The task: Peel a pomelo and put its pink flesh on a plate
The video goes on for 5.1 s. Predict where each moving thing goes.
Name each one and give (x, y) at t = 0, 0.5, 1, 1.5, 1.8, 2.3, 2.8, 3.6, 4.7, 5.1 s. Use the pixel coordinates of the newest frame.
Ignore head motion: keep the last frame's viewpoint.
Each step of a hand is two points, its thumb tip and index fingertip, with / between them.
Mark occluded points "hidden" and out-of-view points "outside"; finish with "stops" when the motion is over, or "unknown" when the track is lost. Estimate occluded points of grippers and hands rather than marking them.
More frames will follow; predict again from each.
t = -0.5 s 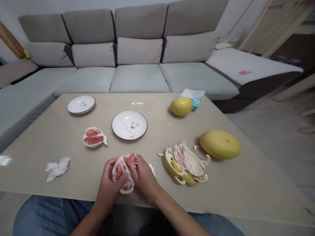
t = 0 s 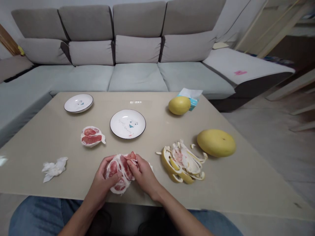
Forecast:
peeled pomelo chunk: (119, 174) (118, 174) (123, 175) (116, 183) (113, 205) (114, 188) (110, 206) (104, 213) (97, 154) (97, 154)
pink pomelo segment: (132, 158) (132, 162) (137, 159) (138, 173) (141, 190) (139, 174) (140, 179) (143, 178) (141, 156) (122, 158)
left hand: (123, 171)/(117, 158) (121, 172)/(119, 160) (126, 173)/(121, 160) (114, 182)/(119, 169) (109, 202)/(123, 184) (111, 185)/(121, 174) (105, 202)/(118, 189) (91, 220)/(105, 207) (121, 167)/(119, 153) (130, 162)/(125, 154)
right hand: (128, 160)/(125, 160) (129, 163)/(127, 165) (131, 159)/(134, 165) (134, 162)/(128, 170) (137, 189)/(129, 190) (137, 165)/(129, 171) (135, 175)/(134, 182) (143, 173)/(144, 180) (136, 162)/(135, 154) (130, 175)/(128, 154)

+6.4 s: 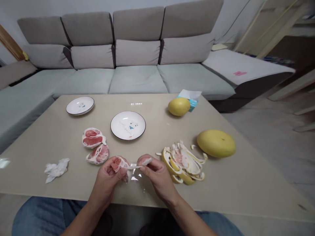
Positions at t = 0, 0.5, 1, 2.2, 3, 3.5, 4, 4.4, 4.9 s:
pink pomelo segment: (120, 165) (106, 158) (101, 154) (119, 162) (130, 165) (135, 167) (132, 169) (131, 170) (134, 173)
white pomelo membrane: (139, 165) (128, 182) (144, 178) (184, 152) (181, 155) stops
left hand: (127, 166)/(123, 163) (109, 154)/(107, 150) (99, 148)/(98, 145) (119, 161)/(118, 151) (132, 165)/(129, 153) (135, 174)/(132, 157) (136, 175)/(133, 162) (138, 177)/(131, 165) (138, 170)/(137, 170)
right hand: (139, 166)/(138, 169) (135, 185)/(134, 186) (144, 182)/(146, 182) (190, 144)/(190, 148) (148, 160)/(144, 159) (132, 174)/(135, 162) (135, 168)/(133, 164) (138, 164)/(132, 165) (138, 168)/(132, 163)

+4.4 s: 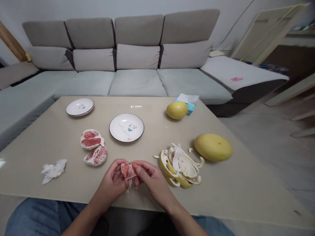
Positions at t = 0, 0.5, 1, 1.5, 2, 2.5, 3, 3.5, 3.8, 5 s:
pink pomelo segment: (128, 172) (131, 175) (127, 173) (127, 173) (125, 171) (128, 174) (128, 176) (126, 174) (126, 176) (126, 181)
left hand: (134, 179)/(129, 167) (135, 172)/(134, 172) (131, 174)/(132, 180) (132, 174)/(133, 181) (132, 170)/(131, 177) (134, 172)/(132, 181) (131, 172)/(128, 181) (128, 168)/(127, 177) (131, 170)/(128, 177) (131, 177)/(127, 182)
right hand: (135, 165)/(129, 167) (135, 170)/(130, 165) (133, 170)/(130, 172) (136, 169)/(131, 173) (132, 170)/(135, 158) (133, 168)/(131, 168) (134, 168)/(130, 171) (130, 181)/(133, 159) (130, 176)/(131, 168) (133, 174)/(133, 169)

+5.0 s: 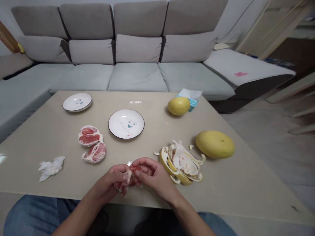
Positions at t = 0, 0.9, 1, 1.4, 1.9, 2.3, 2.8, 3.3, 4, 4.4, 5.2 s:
pink pomelo segment: (126, 180) (119, 174) (118, 173) (113, 171) (111, 164) (117, 168) (129, 173) (129, 174) (129, 172) (127, 172) (128, 174)
small piece of pink pomelo flesh: (135, 170) (138, 164) (136, 164) (135, 138) (131, 135) (134, 134) stops
left hand: (131, 176)/(127, 181) (127, 167)/(124, 172) (125, 163)/(124, 168) (114, 156)/(113, 162) (117, 172)/(117, 154) (124, 180)/(124, 154) (134, 181)/(130, 157) (132, 180)/(128, 165) (129, 174)/(131, 163) (126, 167)/(129, 157) (126, 165)/(133, 164)
right hand: (133, 173)/(133, 167) (136, 167)/(134, 161) (136, 167)/(134, 162) (135, 141)/(131, 137) (133, 133)/(129, 131) (135, 157)/(131, 157) (131, 170)/(129, 176) (129, 176)/(129, 181) (134, 170)/(136, 179) (133, 169)/(135, 179) (131, 181)/(135, 185)

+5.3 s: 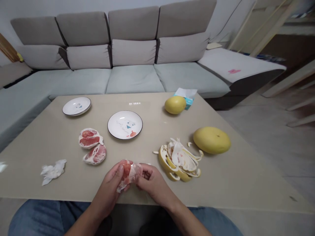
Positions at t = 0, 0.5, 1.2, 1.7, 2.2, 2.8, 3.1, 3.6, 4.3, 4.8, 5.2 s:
pink pomelo segment: (127, 172) (125, 172) (124, 166) (120, 168) (120, 168) (119, 167) (119, 166) (121, 167) (122, 168) (125, 171) (120, 165)
left hand: (126, 163)/(133, 162) (124, 163)/(131, 162) (127, 168)/(126, 156) (130, 172)/(125, 158) (130, 170)/(125, 159) (130, 172)/(124, 158) (131, 172)/(124, 157) (132, 175)/(125, 159) (135, 176)/(127, 160) (137, 181)/(131, 161) (132, 168)/(127, 158)
right hand: (131, 178)/(136, 181) (134, 170)/(142, 173) (131, 174)/(131, 172) (132, 174)/(132, 172) (133, 175)/(131, 173) (135, 175)/(131, 174) (136, 176)/(132, 176) (136, 176)/(133, 179) (146, 167)/(140, 162) (137, 173)/(136, 181) (156, 155)/(154, 154)

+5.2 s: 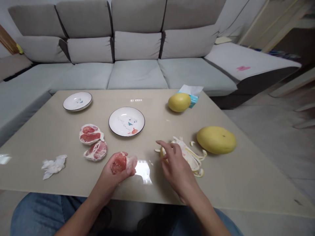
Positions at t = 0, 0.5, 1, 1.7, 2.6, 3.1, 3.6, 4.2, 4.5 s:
pink pomelo segment: (121, 163) (125, 164) (123, 164) (109, 163) (125, 170) (126, 174) (128, 174) (131, 181) (124, 180)
left hand: (133, 166)/(128, 155) (130, 162)/(129, 155) (127, 162)/(125, 155) (112, 162)/(113, 152) (125, 166)/(129, 164) (125, 170)/(128, 174) (129, 175)/(131, 168) (134, 186)/(136, 181) (132, 184)/(131, 177)
right hand: (159, 154)/(156, 152) (135, 171)/(133, 169) (138, 168)/(136, 171) (132, 126)/(128, 125) (136, 164)/(136, 167) (140, 165)/(139, 168) (139, 167)/(134, 158) (136, 173)/(137, 181) (134, 179)/(132, 179)

